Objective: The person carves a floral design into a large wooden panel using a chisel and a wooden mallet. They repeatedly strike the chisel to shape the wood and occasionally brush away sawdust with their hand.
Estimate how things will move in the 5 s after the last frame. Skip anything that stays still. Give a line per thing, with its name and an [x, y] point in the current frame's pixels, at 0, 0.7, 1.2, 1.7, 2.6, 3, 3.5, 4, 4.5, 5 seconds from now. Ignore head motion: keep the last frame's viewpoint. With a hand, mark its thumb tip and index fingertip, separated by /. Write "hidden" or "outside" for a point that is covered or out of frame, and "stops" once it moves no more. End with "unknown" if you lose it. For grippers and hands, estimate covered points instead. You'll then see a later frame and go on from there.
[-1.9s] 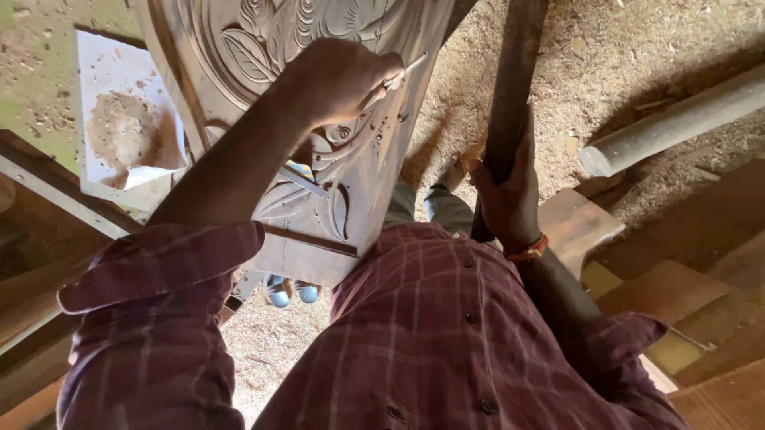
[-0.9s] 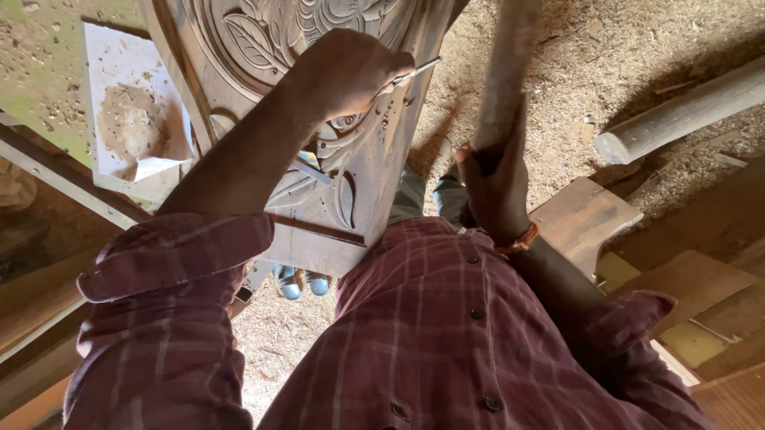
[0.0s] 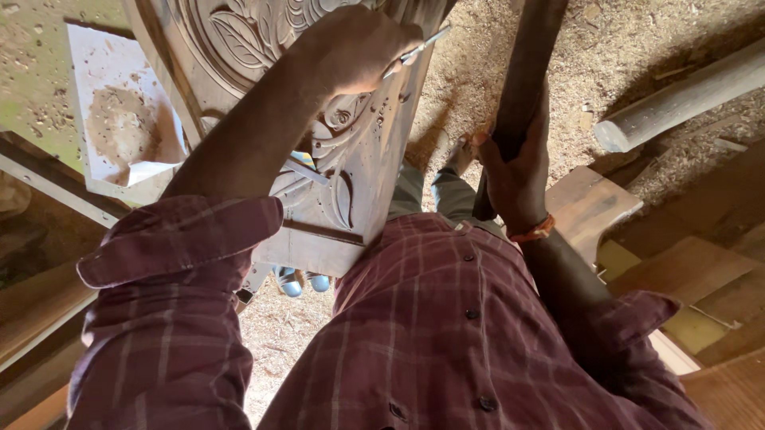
thin metal chisel: [416, 50] [416, 67] [405, 67] [403, 61] [418, 63] [416, 65] stops
long flat dark mallet bar: [521, 81] [503, 86] [517, 82] [517, 83] [502, 85] [484, 86] [554, 71] [501, 84] [486, 83] [506, 80]
left hand: [375, 71]/[411, 48] [375, 81]/[414, 55] [362, 82]/[408, 51] [362, 79]/[395, 54] [382, 68]/[410, 56] [380, 72]/[407, 57] [380, 73]/[408, 52] [377, 72]/[414, 54] [377, 76]/[411, 52] [373, 84]/[408, 55]
right hand: [480, 138]/[538, 85] [464, 144]/[517, 82] [476, 139]/[530, 89] [479, 148]/[536, 89] [466, 145]/[514, 85] [457, 144]/[506, 85] [497, 122]/[561, 83] [459, 139]/[506, 83] [469, 148]/[512, 83] [465, 141]/[517, 87]

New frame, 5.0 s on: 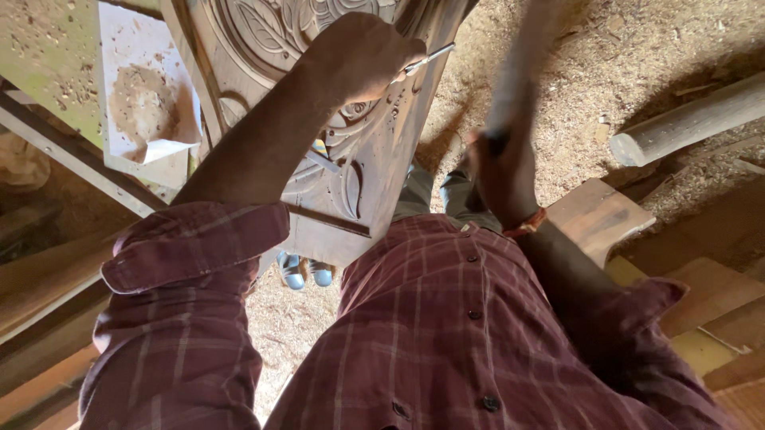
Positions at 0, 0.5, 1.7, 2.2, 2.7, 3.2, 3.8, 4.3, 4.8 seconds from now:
thin metal chisel: [421, 62] [417, 68] [409, 68] [408, 60] [403, 59] [386, 60] [367, 57] [370, 71] [393, 166]
long flat dark mallet bar: [516, 81] [497, 79] [465, 72] [470, 68] [507, 58] [469, 54] [458, 35] [438, 47] [554, 63]
left hand: [381, 80]/[417, 52] [378, 78]/[415, 55] [373, 72]/[405, 58] [372, 66]/[395, 55] [369, 70]/[391, 52] [362, 76]/[385, 48] [368, 79]/[360, 60] [370, 86]/[365, 75] [398, 186]/[390, 173]
right hand: [472, 142]/[527, 89] [476, 141]/[520, 88] [457, 144]/[500, 75] [463, 133]/[501, 62] [473, 118]/[521, 48] [466, 115]/[491, 33] [461, 97]/[463, 7] [466, 89]/[445, 16] [543, 121]/[556, 53]

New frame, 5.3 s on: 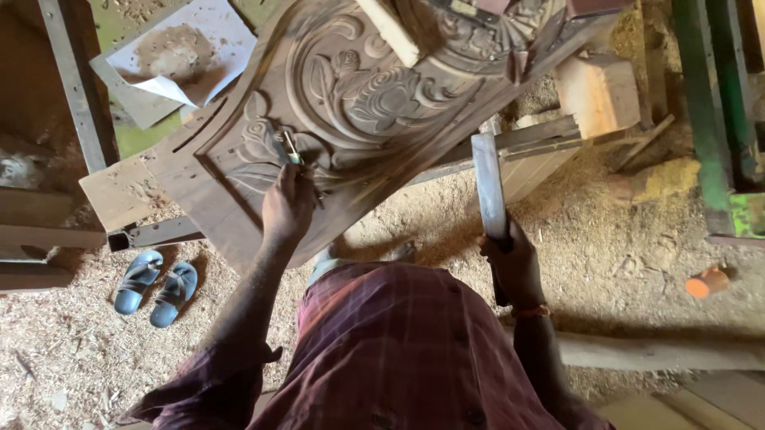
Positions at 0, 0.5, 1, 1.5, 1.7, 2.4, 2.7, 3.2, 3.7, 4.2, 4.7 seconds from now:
thin metal chisel: [304, 174] [347, 195] [384, 212] [348, 166] [354, 132] [410, 139] [438, 143] [438, 143] [438, 143] hidden hidden
long flat dark mallet bar: [493, 213] [510, 212] [519, 214] [533, 217] [545, 208] [611, 110] [558, 16] [583, 6] stops
small folded yellow-green sandpaper piece: hidden hidden outside outside outside outside outside [420, 37] [432, 34] [257, 216] [270, 211]
left hand: [308, 173]/[308, 170] [393, 196]/[394, 187] [385, 223]/[387, 219] [348, 174]/[343, 168] [351, 137]/[330, 117] [452, 123]/[489, 89] [406, 154]/[410, 129] [383, 225]/[378, 217] [392, 227]/[386, 209] [342, 233]/[337, 219] [337, 231]/[338, 222]
right hand: [481, 239]/[496, 208] [503, 240]/[512, 210] [510, 241]/[515, 219] [517, 238]/[522, 231] [527, 236]/[532, 226] [595, 146]/[630, 111] [550, 66]/[576, 17] [479, 23]/outside outside [381, 156]/[375, 155] [365, 160]/[362, 150]

